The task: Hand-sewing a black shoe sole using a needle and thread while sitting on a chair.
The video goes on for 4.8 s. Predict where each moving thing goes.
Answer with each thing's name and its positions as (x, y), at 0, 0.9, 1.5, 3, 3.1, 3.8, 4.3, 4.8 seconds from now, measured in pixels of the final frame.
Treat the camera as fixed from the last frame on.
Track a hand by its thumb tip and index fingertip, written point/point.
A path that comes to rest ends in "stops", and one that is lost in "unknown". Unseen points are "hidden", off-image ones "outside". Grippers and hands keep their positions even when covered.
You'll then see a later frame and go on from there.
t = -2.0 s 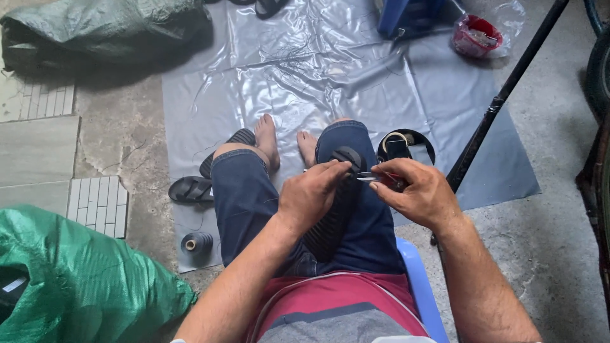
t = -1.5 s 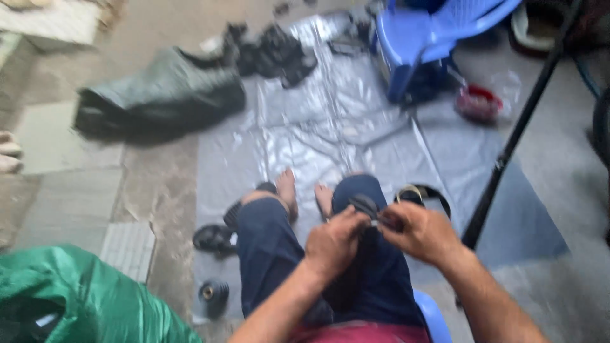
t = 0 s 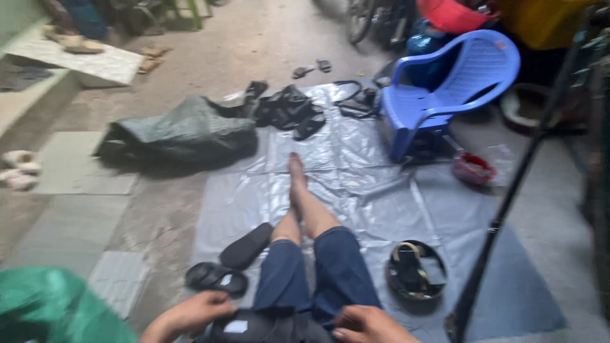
black slide sandal with stitched sole: (259, 327) (308, 291) (307, 290) (307, 278) stops
strand of sewing thread: hidden hidden hidden (286, 303) (286, 303) (285, 302) (271, 314) (256, 326)
left hand: (235, 307)/(229, 316) (321, 336)/(297, 300) (319, 341)/(297, 306) (313, 333)/(303, 294) (314, 334)/(305, 296) (315, 331)/(308, 295) (324, 328)/(317, 295) (325, 327)/(318, 294)
right hand: (331, 329)/(329, 321) (311, 292)/(316, 268) (312, 299)/(309, 278) (340, 315)/(327, 308) (339, 318)/(327, 315) (341, 317)/(322, 314) (349, 325)/(330, 317) (339, 320)/(329, 316)

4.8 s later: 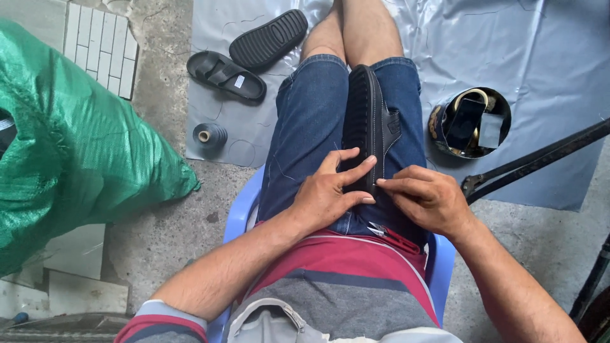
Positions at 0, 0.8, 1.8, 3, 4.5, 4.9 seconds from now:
sewing awl needle: (380, 185) hidden (379, 189) hidden (376, 56) (380, 66)
strand of sewing thread: (286, 177) hidden (372, 190) (330, 177) hidden hidden
left hand: (373, 201)/(373, 159) (357, 211)/(344, 229) (346, 210)/(352, 203) (294, 176)/(309, 159) (375, 179)/(367, 123) (366, 196)/(376, 166)
right hand: (389, 193)/(379, 186) (367, 212)/(342, 166) (383, 160)/(378, 160) (520, 164)/(531, 134) (370, 69)/(373, 64) (369, 77)/(370, 76)

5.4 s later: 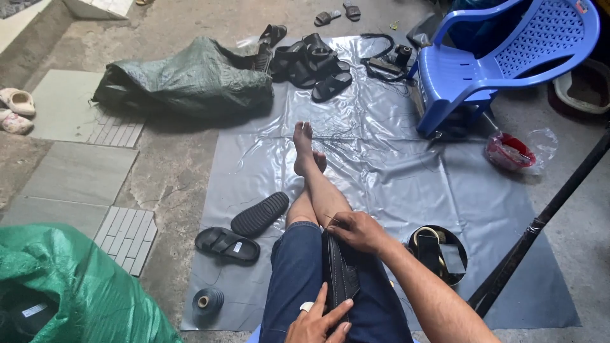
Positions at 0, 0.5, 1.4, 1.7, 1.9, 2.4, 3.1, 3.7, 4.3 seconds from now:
sewing awl needle: (335, 222) (347, 209) (415, 226) (428, 269) (367, 311) (361, 325) (350, 328) (354, 329) (348, 324)
left hand: (347, 324)/(352, 298) (347, 322)/(352, 301) (346, 324)/(350, 304) (341, 334)/(338, 293) (340, 342)/(333, 290) (339, 342)/(335, 292) (339, 341)/(335, 293) (347, 339)/(342, 294) (347, 338)/(340, 292)
right hand: (330, 228)/(333, 230) (336, 208)/(339, 209) (398, 225)/(398, 225) (428, 287)/(426, 271) (373, 316)/(358, 287) outside/(365, 327) (373, 335)/(350, 326) (374, 339)/(355, 326) (360, 330)/(354, 324)

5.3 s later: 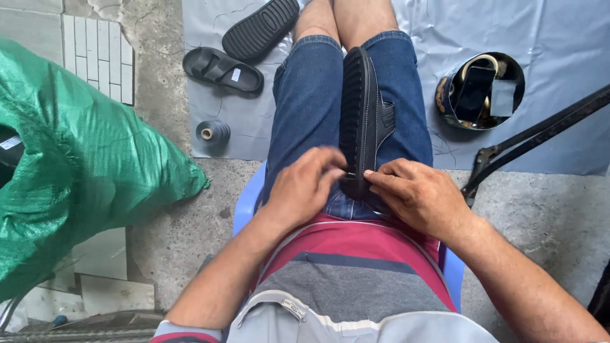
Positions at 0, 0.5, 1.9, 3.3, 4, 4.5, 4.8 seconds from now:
sewing awl needle: (357, 175) (381, 175) (396, 173) hidden (381, 177) (383, 193) (388, 178)
strand of sewing thread: (345, 175) (371, 184) (379, 181) (384, 176) (377, 206) stops
left hand: (342, 177)/(345, 161) (342, 183)/(368, 164) (361, 176)/(364, 167) (355, 199)/(357, 195) (349, 198)/(356, 195) stops
right hand: (376, 187)/(366, 178) (413, 196)/(386, 169) (385, 177)/(385, 174) (563, 145)/(550, 142) (376, 184)/(372, 178) (380, 195)/(374, 189) (384, 182)/(378, 174)

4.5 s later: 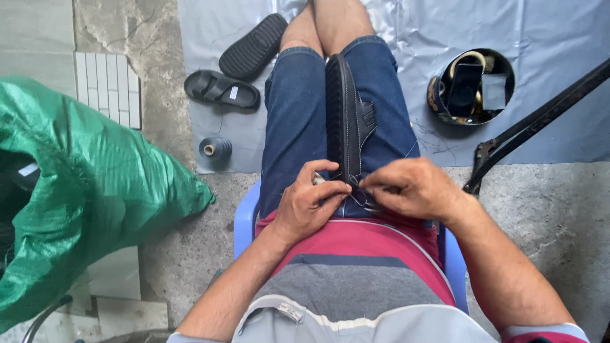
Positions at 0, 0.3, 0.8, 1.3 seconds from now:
sewing awl needle: (372, 186) (375, 171) (361, 161) (365, 161)
left hand: (341, 193)/(347, 189) (340, 193)/(346, 190) (335, 190)/(340, 173) (320, 197)/(329, 178)
right hand: (369, 189)/(363, 183) (372, 175)/(365, 169) (356, 162)/(350, 156) (358, 162)/(353, 156)

